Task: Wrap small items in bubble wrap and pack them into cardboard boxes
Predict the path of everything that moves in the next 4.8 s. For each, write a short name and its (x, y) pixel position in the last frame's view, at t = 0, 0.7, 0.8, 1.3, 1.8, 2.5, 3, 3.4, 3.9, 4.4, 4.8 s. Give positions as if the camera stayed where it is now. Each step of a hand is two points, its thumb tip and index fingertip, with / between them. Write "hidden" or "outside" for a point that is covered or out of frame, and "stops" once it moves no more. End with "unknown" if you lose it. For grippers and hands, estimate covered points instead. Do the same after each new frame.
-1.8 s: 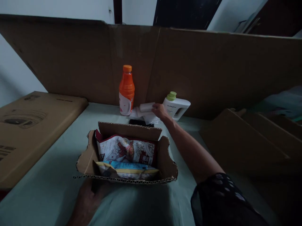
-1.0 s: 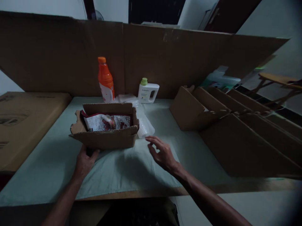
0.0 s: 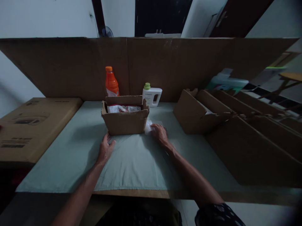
bubble wrap roll: (150, 127) (134, 163) (135, 163) (134, 164) (124, 170) (125, 176) (126, 168) (125, 167) (124, 165) (124, 167) (125, 168)
left hand: (113, 139)/(110, 131) (125, 164)/(119, 150) (130, 166)/(124, 150) (129, 183)/(125, 174) (120, 191)/(119, 172) (119, 217)/(127, 219) (121, 182)/(122, 163) (119, 181)/(119, 167) (117, 178)/(120, 167) (117, 179)/(120, 168) (119, 182)/(122, 170)
right hand: (152, 132)/(150, 126) (145, 177)/(134, 168) (151, 166)/(145, 157) (153, 149)/(152, 150) (130, 145)/(126, 139) (130, 156)/(126, 151) (134, 174)/(130, 167) (134, 196)/(128, 190) (136, 185)/(133, 174) (135, 181)/(130, 172) (133, 180)/(128, 174)

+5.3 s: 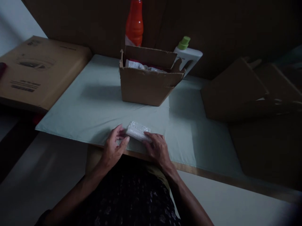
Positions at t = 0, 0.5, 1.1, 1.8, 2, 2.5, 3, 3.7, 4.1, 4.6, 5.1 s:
open cardboard box with snack packets: (150, 78) (150, 78) (153, 75) (151, 72) (151, 72) (173, 75) (154, 116) (274, 163) (291, 157) (267, 147) (267, 147)
bubble wrap roll: (138, 132) (142, 142) (183, 44) (147, 71) (148, 70) (148, 70) (148, 70) (148, 70) (148, 70) (182, 90) (226, 115)
left hand: (127, 137)/(123, 125) (137, 141)/(135, 127) (131, 83)/(138, 82) (130, 78)/(131, 62) (122, 83)/(108, 62) (150, 84)/(143, 75) (130, 128)/(130, 119) (213, 161)/(217, 137) (216, 159)/(224, 136) (182, 181)/(197, 174) (171, 183)/(183, 177)
right hand: (144, 140)/(141, 134) (150, 144)/(146, 141) (193, 57)/(192, 54) (157, 68)/(158, 64) (204, 62)/(203, 63) (181, 91)/(184, 91) (179, 141)/(191, 123) (227, 188)/(253, 186) (229, 180)/(249, 175) outside (290, 137)/(290, 143)

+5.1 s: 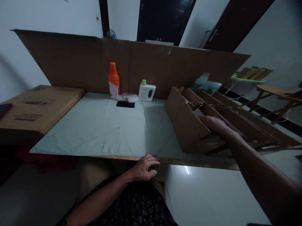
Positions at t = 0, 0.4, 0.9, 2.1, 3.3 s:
bubble wrap roll: (166, 112) (187, 120) (163, 127) (148, 129) (124, 94)
left hand: (155, 173)/(162, 165) (153, 175)/(158, 168) (60, 134)/(55, 134) (89, 131)/(88, 129) (114, 116)/(114, 116)
right hand: (198, 119)/(200, 122) (190, 126)/(192, 119) (162, 130)/(164, 127) (149, 129)/(151, 131) unknown

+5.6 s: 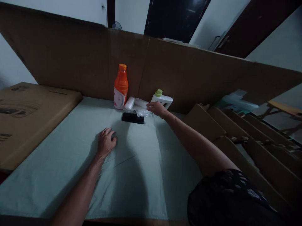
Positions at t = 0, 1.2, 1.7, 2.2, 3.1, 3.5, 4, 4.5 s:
small bubble wrap roll: hidden hidden hidden outside (168, 155) (170, 153) (139, 133) (142, 133)
loose bubble wrap roll: hidden hidden hidden hidden hidden (261, 126) (161, 114) (149, 125)
left hand: (114, 136)/(115, 132) (136, 151)/(132, 146) (150, 156)/(146, 149) (161, 160)/(157, 151) (170, 157)/(162, 151) (169, 156)/(165, 150) (140, 135)/(138, 131) (140, 134)/(138, 131)
right hand: (148, 108)/(146, 106) outside (264, 165)/(252, 160) outside unknown

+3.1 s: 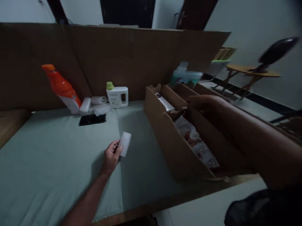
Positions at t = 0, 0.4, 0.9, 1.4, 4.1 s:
small bubble wrap roll: (125, 144) (128, 141) (98, 131) (102, 130) (84, 119)
loose bubble wrap roll: hidden (191, 90) (114, 106) (110, 121) (110, 121)
left hand: (122, 146)/(121, 141) (121, 145)/(122, 140) (91, 134)/(92, 131) (91, 133)/(93, 131) (96, 142)/(95, 138)

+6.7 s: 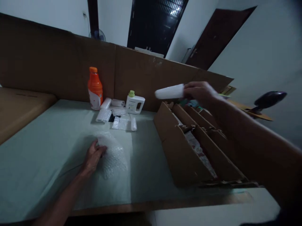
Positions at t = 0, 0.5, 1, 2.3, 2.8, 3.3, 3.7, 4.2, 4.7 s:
open cardboard box with snack packets: (198, 157) (198, 157) (198, 157) (198, 157) (198, 157) (198, 157) (198, 157) (198, 157) (183, 156)
loose bubble wrap roll: (126, 124) (126, 124) hidden (110, 95) stops
flat bubble wrap sheet: (111, 154) (98, 141) (98, 143) (96, 143) (78, 123) (72, 113) stops
long bubble wrap roll: hidden (112, 104) (106, 107) stops
left hand: (107, 144)/(103, 137) (88, 135)/(83, 127) (88, 135)/(83, 127) (87, 136)/(88, 128) (73, 120)/(69, 112) unknown

